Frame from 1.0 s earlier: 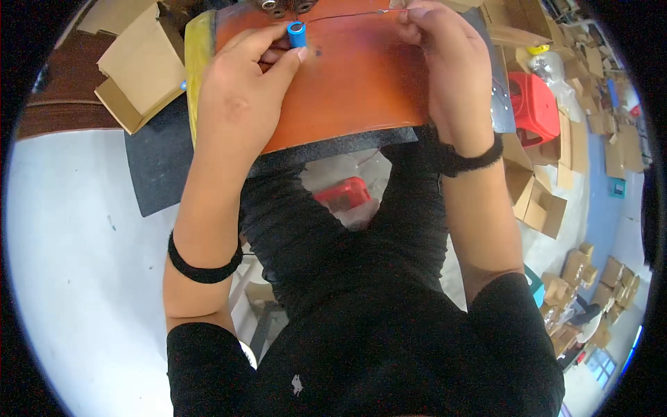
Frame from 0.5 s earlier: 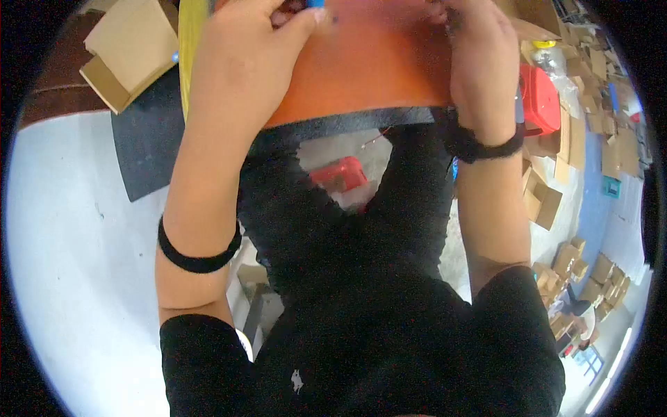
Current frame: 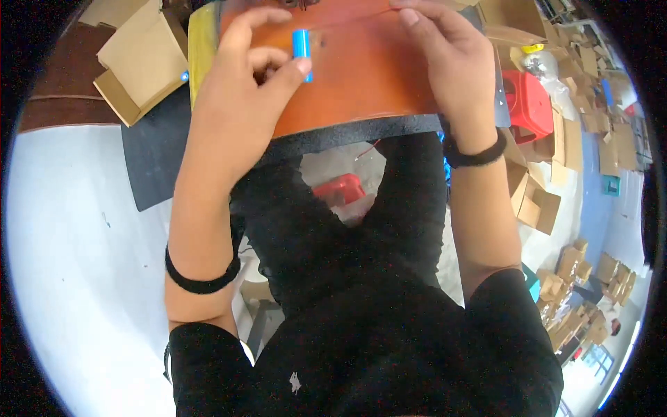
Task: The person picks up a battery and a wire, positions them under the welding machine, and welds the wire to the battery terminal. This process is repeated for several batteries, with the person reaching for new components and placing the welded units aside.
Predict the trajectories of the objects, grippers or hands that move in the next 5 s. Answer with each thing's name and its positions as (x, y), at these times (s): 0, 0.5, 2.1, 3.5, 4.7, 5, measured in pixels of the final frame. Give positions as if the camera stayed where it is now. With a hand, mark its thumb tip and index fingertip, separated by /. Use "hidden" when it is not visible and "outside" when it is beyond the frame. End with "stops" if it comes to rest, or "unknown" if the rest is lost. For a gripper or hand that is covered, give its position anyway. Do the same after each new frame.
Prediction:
blue cylindrical battery: (302, 52) (304, 40) (467, 50) hidden hidden hidden
red and black wire lead: (365, 16) (344, 18) (494, 62) hidden hidden hidden
blue cylindrical battery: (184, 76) (184, 76) (184, 76) (330, 30) (291, 12) (283, 9)
left hand: (307, 65)/(296, 36) (315, 54)/(298, 42) (179, 60)/(171, 56) (336, 43)/(331, 24) (299, 24)/(285, 15) (299, 25)/(283, 21)
right hand: (413, 11)/(405, 10) (364, 15)/(358, 16) (503, 57)/(497, 52) (498, 58)/(495, 55) (419, 29)/(417, 22) (436, 40)/(437, 33)

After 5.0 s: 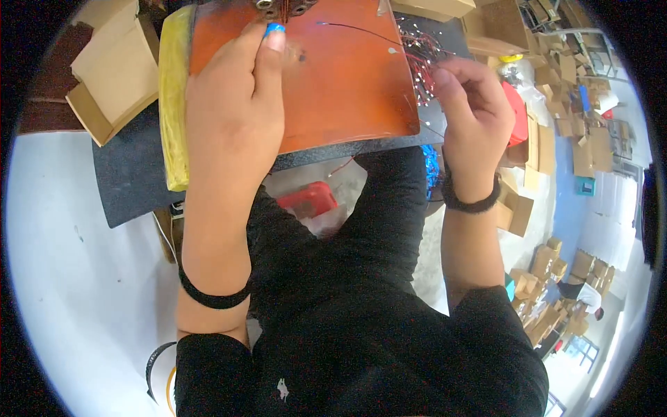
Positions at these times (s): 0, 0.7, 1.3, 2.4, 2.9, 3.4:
blue cylindrical battery: (274, 32) (282, 32) (285, 32) (285, 32) (280, 58) (286, 37)
red and black wire lead: (384, 39) (374, 36) (374, 45) (378, 36) (343, 35) (328, 26)
left hand: (290, 52)/(271, 45) (295, 46)/(276, 36) (303, 48)/(281, 39) (302, 52)/(282, 41) (284, 69)/(277, 51) (284, 54)/(275, 43)
right hand: (434, 75)/(436, 68) (414, 63)/(418, 57) (416, 74)/(417, 64) (422, 67)/(418, 56) (373, 44)/(361, 50) (359, 27)/(353, 36)

